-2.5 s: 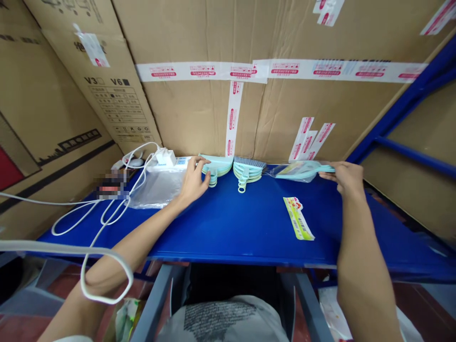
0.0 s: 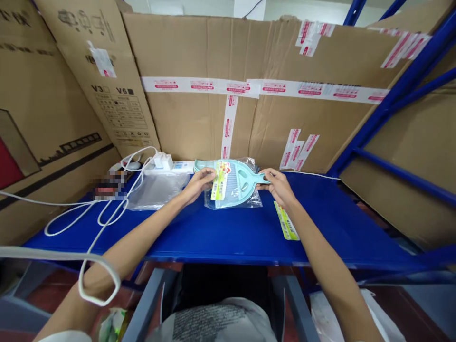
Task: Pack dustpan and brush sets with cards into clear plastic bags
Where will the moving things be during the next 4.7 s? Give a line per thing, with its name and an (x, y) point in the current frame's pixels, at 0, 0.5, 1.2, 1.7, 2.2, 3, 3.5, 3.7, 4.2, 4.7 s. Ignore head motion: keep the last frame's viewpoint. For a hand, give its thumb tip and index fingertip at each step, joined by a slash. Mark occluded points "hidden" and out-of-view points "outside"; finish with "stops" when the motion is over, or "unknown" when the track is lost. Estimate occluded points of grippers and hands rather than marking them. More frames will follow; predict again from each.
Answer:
light blue dustpan: (238, 184) (231, 189) (183, 148) (120, 134) (148, 144) (157, 150) (161, 151) (163, 153) (209, 192) (223, 212)
light blue hand brush: (236, 182) (229, 189) (183, 147) (114, 121) (150, 142) (157, 150) (162, 150) (163, 152) (208, 191) (222, 209)
clear plastic bag: (232, 185) (236, 196) (252, 166) (172, 169) (163, 182) (170, 181) (174, 180) (175, 179) (159, 189) (159, 189)
yellow-green label card: (220, 181) (213, 185) (161, 146) (104, 129) (130, 143) (139, 145) (143, 146) (144, 147) (196, 176) (223, 187)
left hand: (219, 177)/(215, 175) (222, 188)/(223, 182) (169, 145)/(175, 142) (116, 135)/(128, 137) (131, 138)/(146, 137) (142, 142)/(151, 140) (148, 143)/(155, 142) (150, 144)/(156, 142) (204, 176)/(203, 178) (219, 193)/(219, 196)
right hand: (264, 170)/(261, 174) (256, 176)/(250, 181) (273, 164)/(272, 171) (195, 158)/(194, 157) (177, 177)/(178, 169) unknown

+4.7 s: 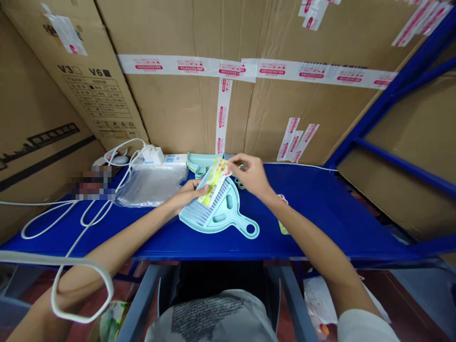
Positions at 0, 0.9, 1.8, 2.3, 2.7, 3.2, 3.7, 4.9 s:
light blue dustpan: (216, 207) (209, 192) (209, 198) (197, 161) (196, 159) (200, 160) stops
light blue hand brush: (215, 204) (208, 190) (208, 196) (195, 154) (194, 153) (219, 139) (237, 161) (236, 162)
yellow-green label card: (213, 182) (267, 209) stops
left hand: (211, 187)/(212, 190) (204, 177)/(206, 181) (209, 180)/(212, 185) (187, 160)/(189, 172) (191, 163)/(190, 172) (200, 172)/(200, 171) stops
right hand: (228, 160)/(228, 163) (276, 190)/(280, 188) (226, 218)/(222, 213) (197, 156)/(199, 155) (191, 161)/(197, 158) (213, 145)/(219, 148) (226, 174)/(229, 162) (234, 179)/(230, 171)

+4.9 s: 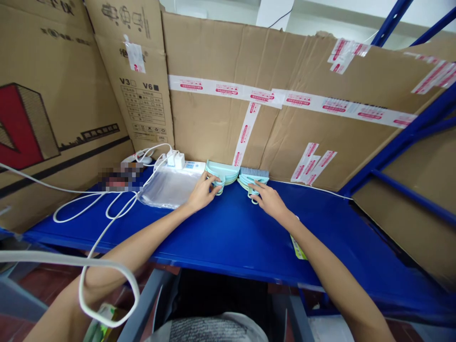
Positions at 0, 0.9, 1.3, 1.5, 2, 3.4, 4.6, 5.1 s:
right hand: (251, 195)/(247, 186) (249, 202)/(246, 193) (251, 202)/(244, 197) (250, 202)/(242, 189) (256, 191)/(257, 179) (291, 200)/(292, 195) unknown

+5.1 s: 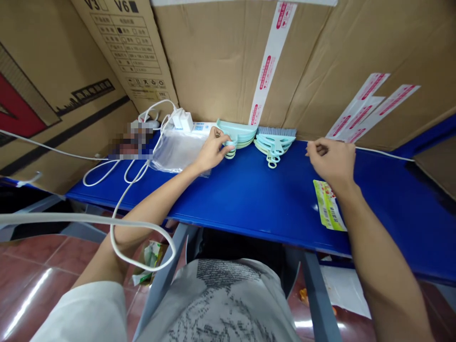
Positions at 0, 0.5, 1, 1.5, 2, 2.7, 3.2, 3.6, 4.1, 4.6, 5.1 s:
light blue dustpan: (237, 132) (235, 123) (288, 189) (294, 187) (311, 195) (240, 195) (238, 184) stops
light blue dustpan: hidden (235, 129) (285, 192) (290, 189) (299, 195) (292, 195) (293, 191) stops
left hand: (234, 146)/(230, 146) (230, 139)/(227, 141) (260, 239)/(265, 236) (279, 229)/(286, 228) (306, 242)/(305, 236) (224, 241)/(235, 241) (230, 225)/(234, 222) (230, 221)/(234, 219) (228, 223)/(233, 219) (231, 225)/(234, 211) (318, 117)/(322, 122)

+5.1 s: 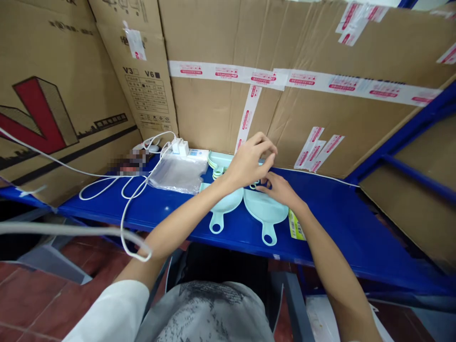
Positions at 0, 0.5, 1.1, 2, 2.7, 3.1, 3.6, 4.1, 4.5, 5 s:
light blue hand brush: (255, 165) (255, 165) (255, 165) (254, 168) (237, 153) (233, 153) (245, 149) (286, 158) (273, 168) (267, 172)
light blue hand brush: hidden hidden hidden (253, 171) (232, 156) (223, 155) (209, 142) (233, 150) (236, 170) (235, 172)
left hand: (272, 154)/(275, 156) (238, 197)/(244, 192) (234, 201)/(245, 196) (221, 178)/(226, 171) (237, 165)/(243, 167) (237, 166)/(241, 157) (225, 154)/(223, 152) (226, 161)/(222, 161) (228, 177)/(227, 170) (228, 177)/(226, 172)
right hand: (257, 187)/(261, 185) (259, 205)/(261, 194) (260, 185)/(264, 184) (257, 176)/(259, 177) (253, 181)/(257, 182) (252, 179)/(252, 179) (271, 169)/(272, 171) (324, 152)/(321, 166) (307, 153)/(306, 168) (298, 155)/(299, 169)

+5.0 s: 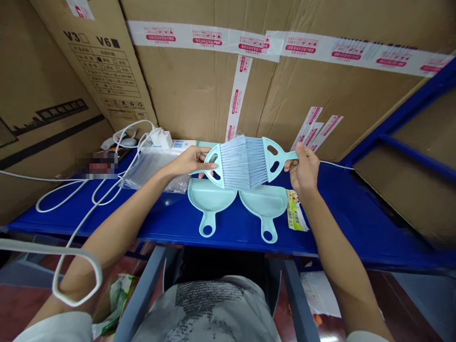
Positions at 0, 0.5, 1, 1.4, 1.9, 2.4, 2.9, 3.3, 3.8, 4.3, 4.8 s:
light blue hand brush: (262, 161) (254, 163) (264, 155) (275, 148) (303, 134) (262, 201) (262, 202) (264, 202) (264, 201) (262, 200) (260, 198)
light blue hand brush: (227, 164) (227, 167) (237, 155) (243, 145) (220, 139) (209, 192) (211, 195) stops
left hand: (218, 171)/(216, 166) (220, 174)/(219, 167) (217, 156)/(219, 147) (204, 138)/(202, 135) (180, 115)/(180, 123) (200, 229)/(217, 225) (196, 239)/(215, 236) (205, 246)/(217, 232) (212, 237)/(222, 218) (216, 239)/(220, 219) (215, 239)/(221, 219)
right hand: (298, 140)/(298, 155) (283, 146)/(288, 158) (275, 152)/(276, 156) (288, 144)/(290, 154) (336, 130)/(334, 151) (272, 225)/(265, 213) (259, 243)/(259, 215) (269, 231)/(259, 216) (277, 228)/(261, 216) (269, 225)/(253, 212) (271, 225)/(261, 223)

